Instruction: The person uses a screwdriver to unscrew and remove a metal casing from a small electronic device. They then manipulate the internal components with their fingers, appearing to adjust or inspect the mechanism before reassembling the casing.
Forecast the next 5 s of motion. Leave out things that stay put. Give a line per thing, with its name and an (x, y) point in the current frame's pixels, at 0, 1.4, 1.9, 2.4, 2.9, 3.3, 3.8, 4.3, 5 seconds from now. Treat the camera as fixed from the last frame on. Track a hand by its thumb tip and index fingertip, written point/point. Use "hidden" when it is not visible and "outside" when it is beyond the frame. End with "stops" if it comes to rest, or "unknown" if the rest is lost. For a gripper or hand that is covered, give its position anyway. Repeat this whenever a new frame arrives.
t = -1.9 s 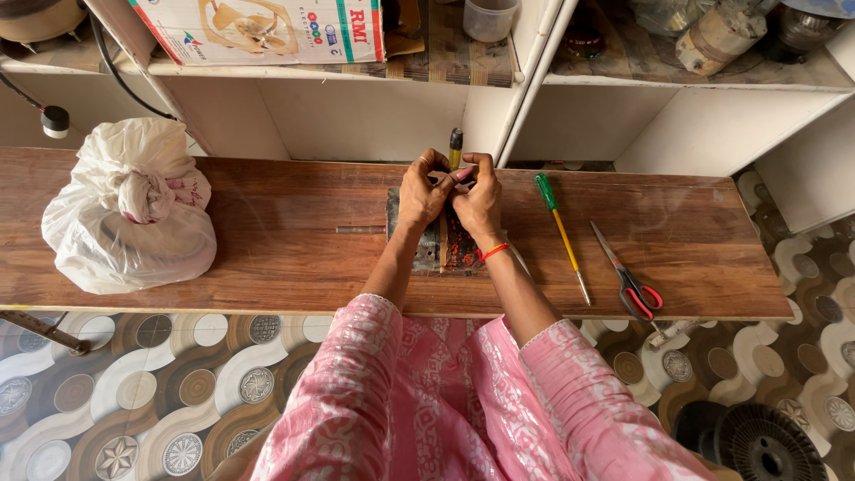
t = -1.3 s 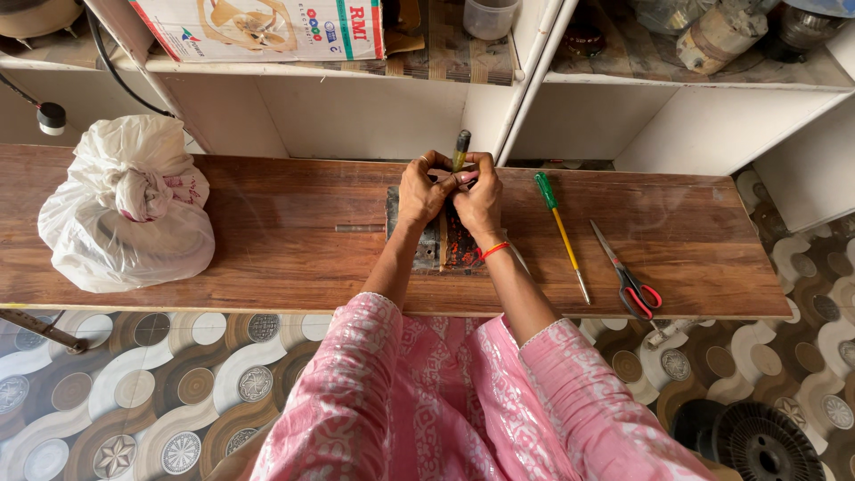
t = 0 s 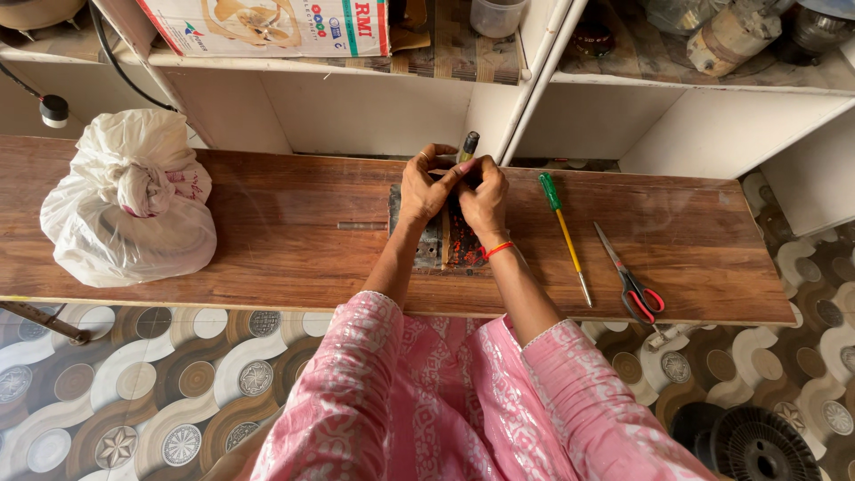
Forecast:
left hand: (469, 163)/(455, 153) (474, 172)/(460, 166) (472, 172)/(463, 168) (472, 173)/(463, 170) (472, 172)/(463, 169) (453, 163)/(452, 175) (426, 182)/(418, 191) (422, 187)/(415, 194) (422, 189)/(410, 189)
right hand: (460, 172)/(468, 169) (460, 180)/(469, 178) (455, 181)/(462, 175) (453, 181)/(461, 177) (456, 182)/(460, 175) (455, 184)/(458, 180) (450, 179)/(462, 179) (452, 160)/(488, 167) (463, 165)/(471, 160)

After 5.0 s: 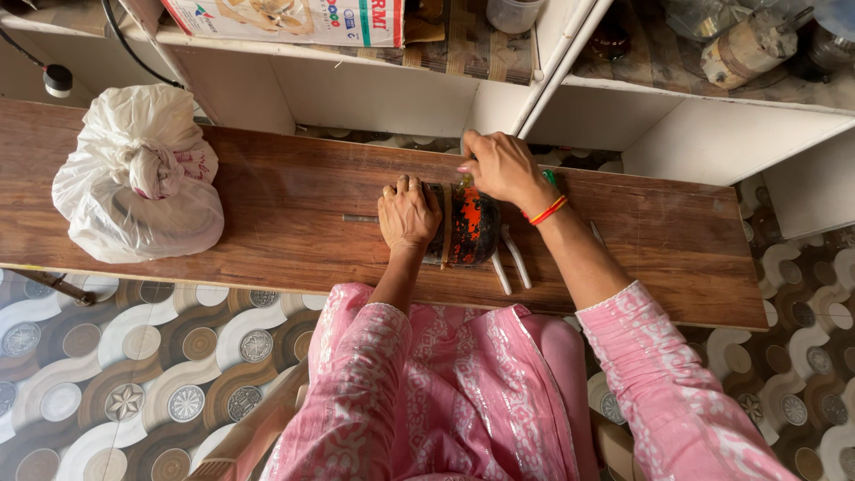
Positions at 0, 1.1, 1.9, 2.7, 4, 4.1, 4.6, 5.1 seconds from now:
yellow screwdriver with black cap: (468, 168) (467, 164) (455, 158) (443, 154) (447, 148) stops
right hand: (468, 163)/(476, 158) (463, 175)/(460, 160) (461, 151)/(459, 142) (444, 142)/(434, 127) (430, 138)/(448, 124) (434, 129)/(441, 108) (435, 128)/(446, 116) (433, 130)/(452, 126)

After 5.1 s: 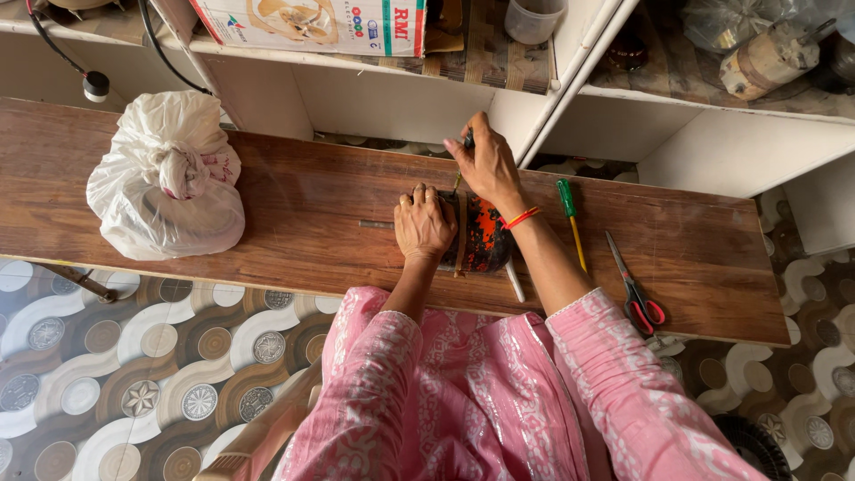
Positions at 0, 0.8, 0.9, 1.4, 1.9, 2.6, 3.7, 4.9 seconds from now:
yellow screwdriver with black cap: (464, 156) (473, 154) (477, 152) (454, 152) (451, 148) (447, 156) (442, 157) (455, 167)
right hand: (449, 139)/(468, 136) (454, 148)/(481, 138) (459, 139)/(484, 136) (433, 144)/(462, 133) (433, 137)/(454, 114) (439, 133)/(453, 127) (438, 137)/(442, 125) (420, 174)/(447, 179)

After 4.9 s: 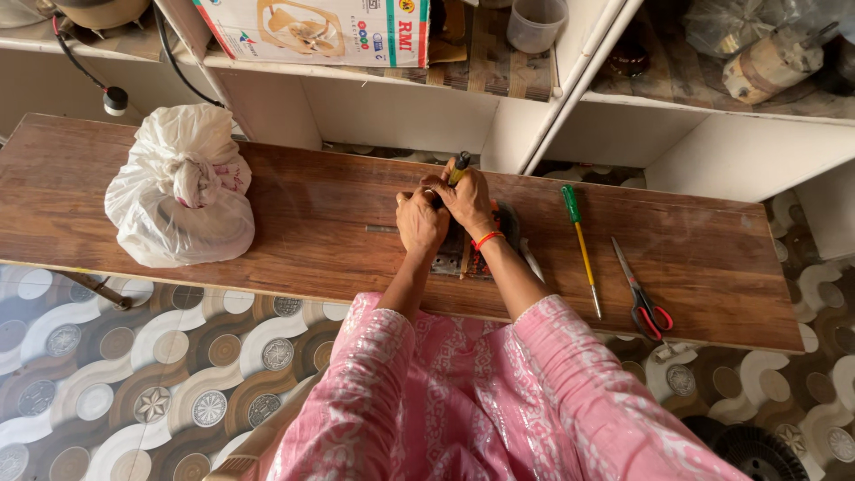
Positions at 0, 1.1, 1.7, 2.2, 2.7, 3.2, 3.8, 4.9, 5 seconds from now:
yellow screwdriver with black cap: (457, 174) (458, 156) (451, 153) (456, 160) (456, 158) (460, 162) (459, 161) (451, 158) (451, 156)
left hand: (439, 204)/(439, 200) (445, 191)/(438, 203) stops
right hand: (423, 181)/(450, 186) (440, 180)/(452, 180) (452, 167)/(446, 162) (441, 183)/(451, 180) (448, 175)/(440, 168) (440, 181)/(451, 179) (439, 183)/(450, 179) (446, 174)/(443, 169) (445, 176)/(440, 168)

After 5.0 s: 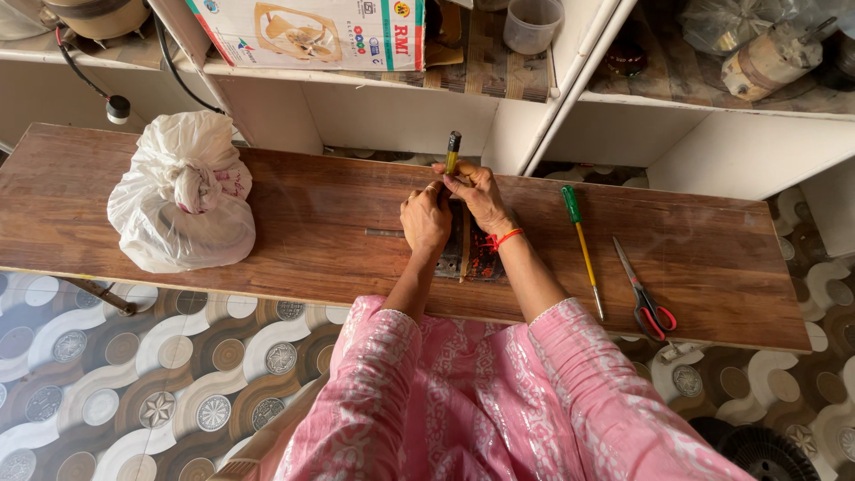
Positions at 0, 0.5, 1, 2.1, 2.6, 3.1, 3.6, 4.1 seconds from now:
yellow screwdriver with black cap: (452, 159) (454, 162) (462, 165) (484, 147) (474, 170) (461, 175) (451, 189) (436, 197)
black and orange electric motor: (461, 239) (462, 241) (463, 240) (462, 219) stops
left hand: (444, 191)/(441, 189) (444, 189)/(441, 192) (447, 193)/(441, 186) (434, 182)/(434, 174) (426, 181)/(424, 171) (439, 176)/(434, 171) (462, 201)/(453, 186) (450, 205)/(443, 202)
right hand: (445, 179)/(440, 171) (443, 185)/(449, 182) (442, 186)/(451, 181) (478, 152)/(476, 154) (464, 189)/(463, 186) (449, 197)/(448, 195) (445, 217)/(441, 200) (472, 186)/(478, 179)

